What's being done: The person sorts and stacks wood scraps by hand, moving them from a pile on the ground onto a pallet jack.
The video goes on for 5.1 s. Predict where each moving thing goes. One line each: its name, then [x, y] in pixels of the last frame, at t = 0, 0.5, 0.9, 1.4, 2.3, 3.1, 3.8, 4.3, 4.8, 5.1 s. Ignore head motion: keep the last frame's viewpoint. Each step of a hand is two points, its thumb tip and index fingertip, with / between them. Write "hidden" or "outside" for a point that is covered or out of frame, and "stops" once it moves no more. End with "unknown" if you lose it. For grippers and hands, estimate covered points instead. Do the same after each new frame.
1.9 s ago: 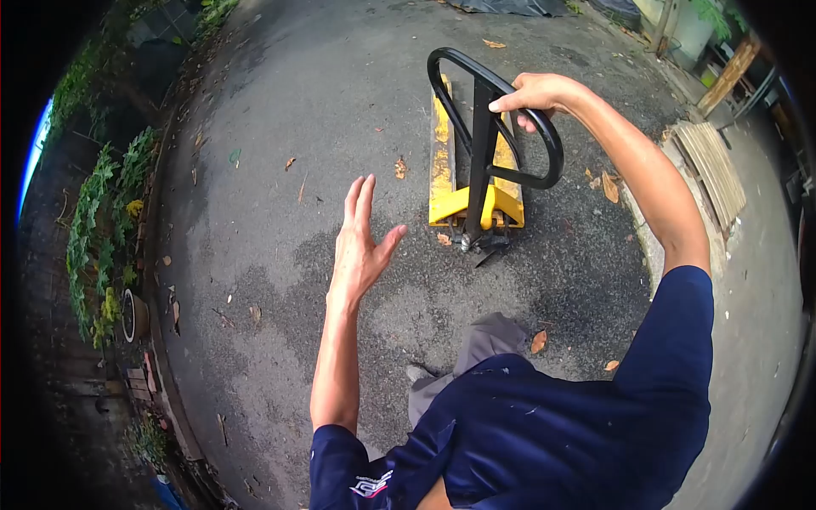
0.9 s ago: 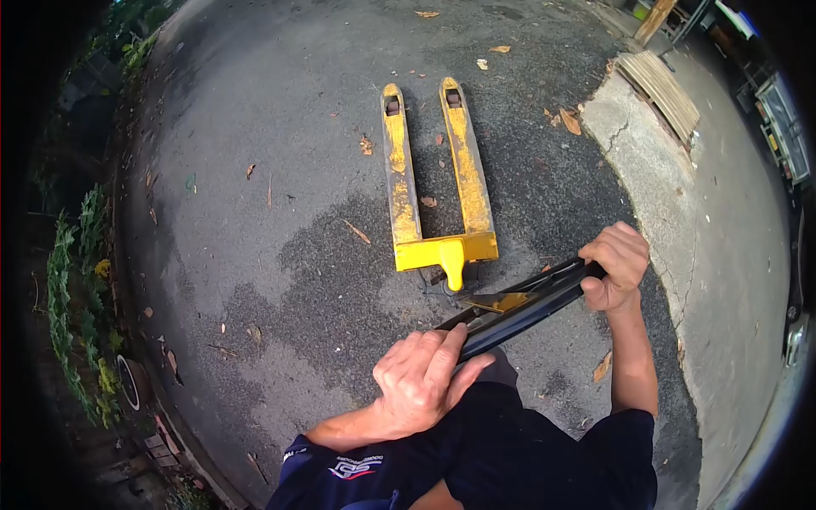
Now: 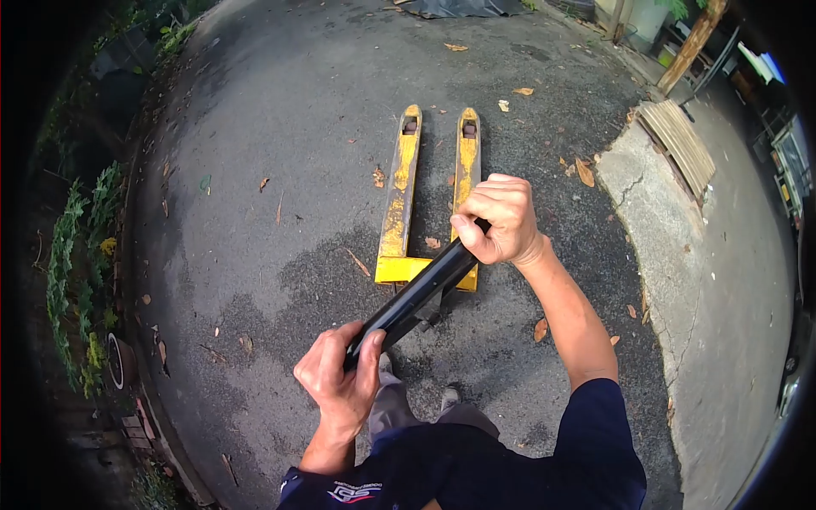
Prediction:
yellow pallet jack: [430, 249] [375, 174] [373, 123] [391, 64] [411, 22] outside outside outside outside outside
left hand: [373, 330]/[358, 328] [261, 120]/[260, 135] [319, 54]/[310, 62] outside/[333, 8] outside outside outside outside outside outside
right hand: [462, 218]/[476, 224] [321, 137]/[337, 138] [401, 34]/[408, 45] outside outside outside outside outside stops

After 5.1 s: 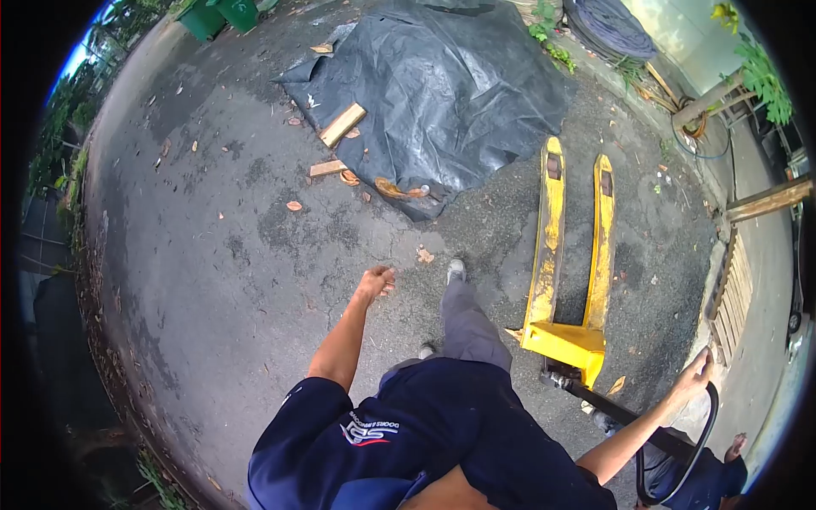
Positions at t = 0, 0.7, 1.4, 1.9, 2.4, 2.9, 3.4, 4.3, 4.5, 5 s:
yellow pallet jack: [565, 329] [560, 228] stops
large black tarp: [433, 102] [433, 102] [433, 102] [433, 102] [433, 102] [433, 102] [433, 102] [433, 102] [433, 102] outside
left hand: [393, 272]/[391, 273] [310, 259]/[314, 268] [253, 40]/[256, 41] [236, 73]/[238, 79] outside outside outside outside outside outside
right hand: [703, 351]/[706, 350] [418, 154]/[422, 159] [392, 104]/[391, 109] outside [309, 34]/[307, 35] outside outside outside outside outside

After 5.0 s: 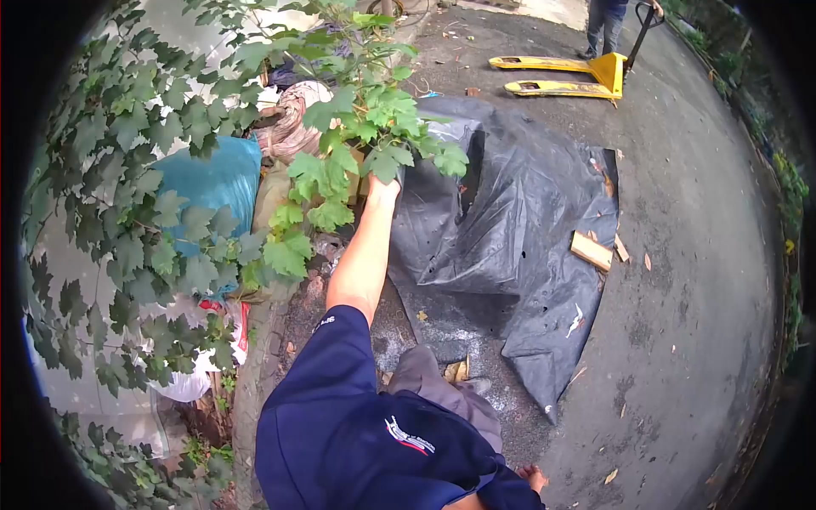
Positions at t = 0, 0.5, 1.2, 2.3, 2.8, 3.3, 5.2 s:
large black tarp: [504, 236] [515, 249] [623, 316] hidden hidden [676, 263] hidden
left hand: [381, 148]/[384, 145] [627, 235]/[627, 236] [651, 476]/[666, 467] unknown
right hand: [535, 466]/[529, 465] [523, 461]/[519, 460] [631, 464]/[625, 458] unknown

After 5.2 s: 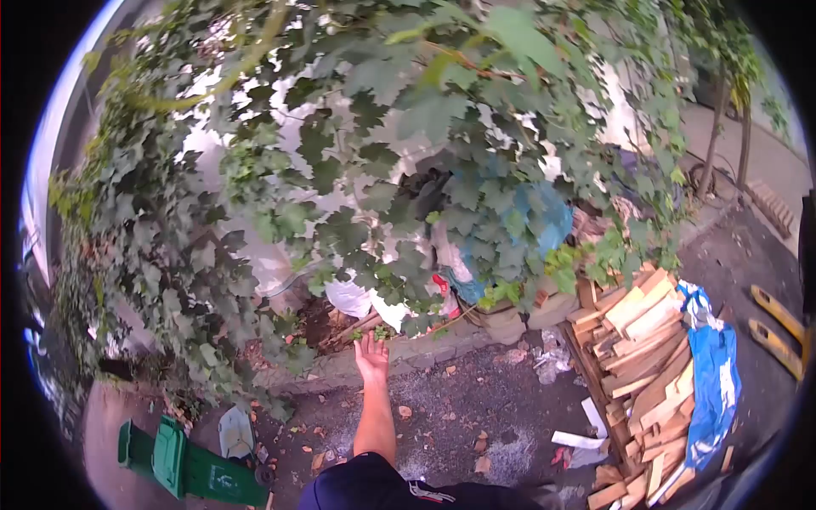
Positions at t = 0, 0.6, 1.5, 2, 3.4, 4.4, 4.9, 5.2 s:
blue and white plastic sheet: [711, 376] [711, 376] [711, 376] [711, 376] [706, 436] hidden hidden hidden
long pale plank: hidden hidden hidden hidden [659, 434] [659, 434] [664, 436] [685, 440]
left hand: [353, 341]/[367, 334] [512, 407]/[509, 411] [582, 411]/[576, 397] [582, 406]/[578, 385] [611, 402]/[613, 381] [662, 389]/[663, 376] [642, 394]/[645, 379] [644, 401]/[659, 379]
right hand: outside outside [693, 384]/[699, 382] [690, 354]/[702, 343] [703, 479]/[701, 482] unknown

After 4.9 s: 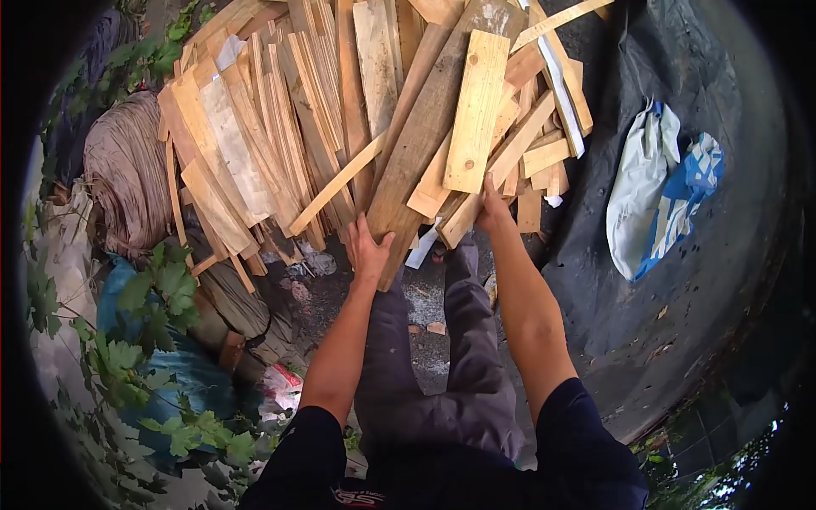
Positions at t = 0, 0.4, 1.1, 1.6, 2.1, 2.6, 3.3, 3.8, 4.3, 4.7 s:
long pale plank: [500, 166] [555, 180] [453, 73] [367, 133] [298, 244] [370, 245] hidden hidden hidden hidden
wide weathered brown plank: [431, 134] [431, 134] [337, 166] [212, 259] [252, 263] [289, 242] outside hidden hidden hidden
brown plank with white label: [408, 102] [408, 102] [408, 102] [408, 102] [408, 102] [408, 102] [408, 102] [408, 102] [396, 155] [447, 138]
long thin wood strip: [376, 148] [376, 148] [376, 148] [376, 148] [376, 148] [376, 148] [376, 148] [376, 148] [376, 148] [413, 119]
left hand: [392, 235]/[361, 213] [411, 248]/[373, 199] [350, 268]/[309, 217] [220, 336]/[275, 303] [285, 329]/[308, 313] [364, 350]/[369, 317] unknown
right hand: [493, 174]/[482, 188] [536, 223]/[518, 224] [421, 123]/[447, 125] [370, 199]/[378, 200] [323, 309]/[331, 292] [402, 336]/[403, 313] unknown

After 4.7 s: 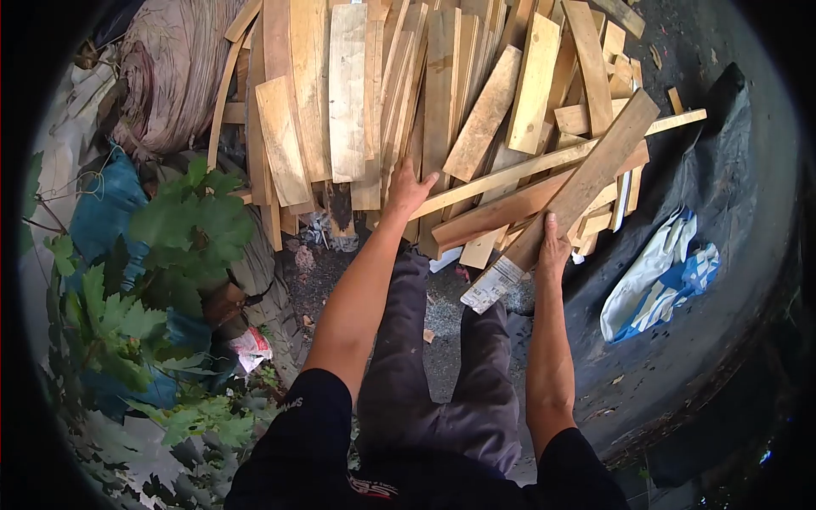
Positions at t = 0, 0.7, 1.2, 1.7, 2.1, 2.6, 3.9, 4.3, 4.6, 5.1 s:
brown plank with white label: [574, 195] [643, 113] hidden hidden hidden hidden hidden hidden hidden hidden
long thin wood strip: [548, 162] [583, 173] [543, 172] stops
smooth greyish plank: [437, 121] [437, 121] [437, 121] [437, 121] [422, 120] [401, 126] stops
bunch of plywood slats: hidden [487, 48] [487, 48] [468, 38] [454, 79] [451, 91] [449, 105] [448, 88] [452, 87] [448, 18]
left hand: [442, 178]/[410, 157] [444, 269]/[432, 254] [399, 320]/[373, 305] [389, 316]/[365, 300] [395, 314]/[372, 298] [394, 313]/[374, 299] [390, 318]/[373, 306] [391, 319]/[374, 307] [391, 315]/[374, 305] [392, 311]/[374, 299]
right hand: [550, 215]/[550, 217] [664, 102]/[638, 105] [452, 24]/[503, 13] outside [407, 67]/[479, 33] [420, 90]/[478, 66] [428, 127]/[471, 88] [431, 112]/[475, 84] [443, 114]/[474, 88] outside

